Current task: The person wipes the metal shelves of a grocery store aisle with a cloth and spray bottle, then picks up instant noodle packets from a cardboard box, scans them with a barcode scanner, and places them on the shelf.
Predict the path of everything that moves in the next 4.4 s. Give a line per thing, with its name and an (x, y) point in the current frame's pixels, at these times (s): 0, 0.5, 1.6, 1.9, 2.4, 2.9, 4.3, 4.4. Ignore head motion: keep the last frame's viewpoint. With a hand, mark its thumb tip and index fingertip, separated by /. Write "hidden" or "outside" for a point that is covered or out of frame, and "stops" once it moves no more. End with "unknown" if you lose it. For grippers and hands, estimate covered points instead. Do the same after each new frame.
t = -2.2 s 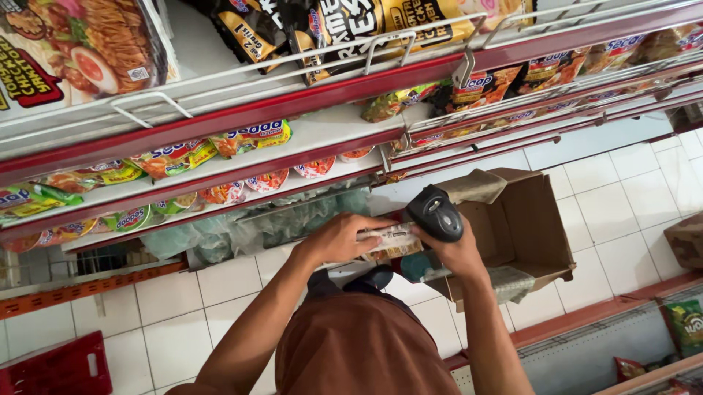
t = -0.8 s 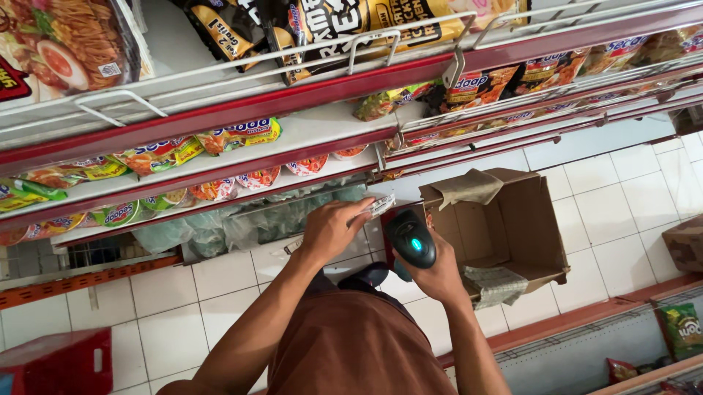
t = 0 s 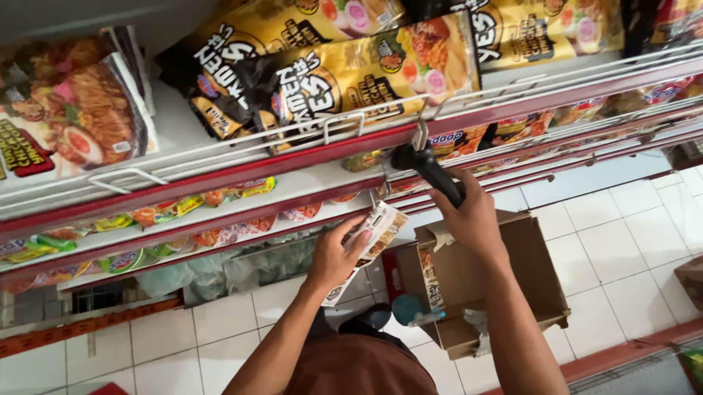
white Ramen Yes noodle packet stack: (371, 239) (372, 242) (347, 220) (327, 230) (157, 231) outside outside outside
left hand: (368, 234)/(364, 218) (368, 229)/(362, 219) (366, 248)/(374, 225) (295, 272)/(262, 240) (99, 284)/(57, 268) outside outside outside
right hand: (432, 192)/(447, 176) (424, 183)/(445, 161) (386, 227)/(401, 206) (399, 222)/(411, 209) (269, 215)/(288, 201) (111, 168)/(125, 168) (43, 203)/(69, 171) (49, 200)/(66, 173)

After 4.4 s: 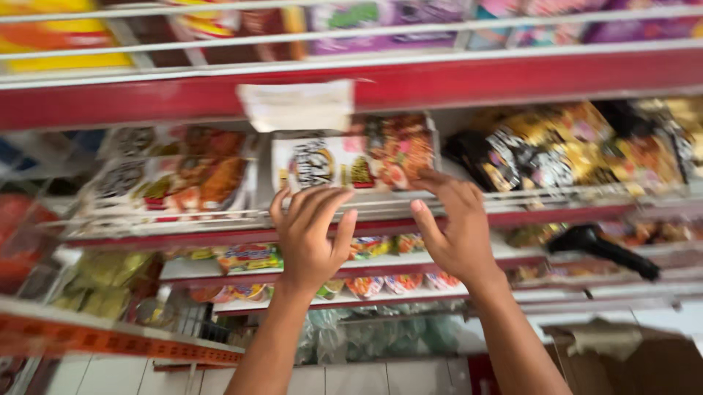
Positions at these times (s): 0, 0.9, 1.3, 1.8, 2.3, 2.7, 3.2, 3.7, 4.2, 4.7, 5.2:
white Ramen Yes noodle packet: hidden (547, 360) (547, 360) (524, 358) (529, 367) (572, 369) outside (613, 393) (601, 360) (517, 319) (530, 351)
green checked cloth: outside outside outside outside outside outside outside outside (653, 372) (548, 361) (538, 383)
left hand: (355, 210)/(352, 196) (596, 387)/(593, 381) (575, 379)/(567, 373) (584, 378)/(570, 369) (588, 379)/(578, 368) (583, 380)/(577, 369) (641, 392)/(638, 389) (599, 388)/(598, 384) (578, 378)/(586, 376) (504, 343)/(510, 336) (488, 349)/(489, 343)
right hand: (413, 202)/(416, 187) outside (552, 383)/(556, 379) (525, 356)/(539, 358) (523, 361)/(530, 361) (572, 364)/(577, 379) outside outside outside/(638, 363) outside/(536, 365) (535, 360)/(554, 338)

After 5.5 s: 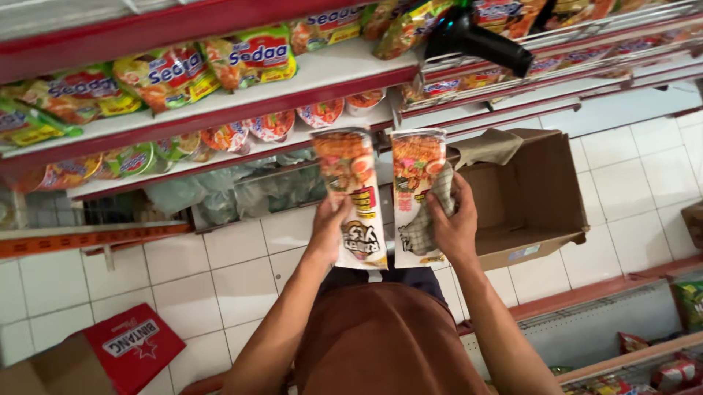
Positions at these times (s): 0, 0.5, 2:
white Ramen Yes noodle packet: (417, 195) (359, 202) (348, 180)
white Ramen Yes noodle packet: (351, 197) (326, 180) hidden
green checked cloth: (428, 214) (417, 195) (357, 193)
left hand: (348, 200)/(355, 194) (352, 201)/(362, 202) (360, 189)/(356, 172)
right hand: (429, 195)/(446, 172) (428, 194)/(425, 189) (362, 233)/(351, 201)

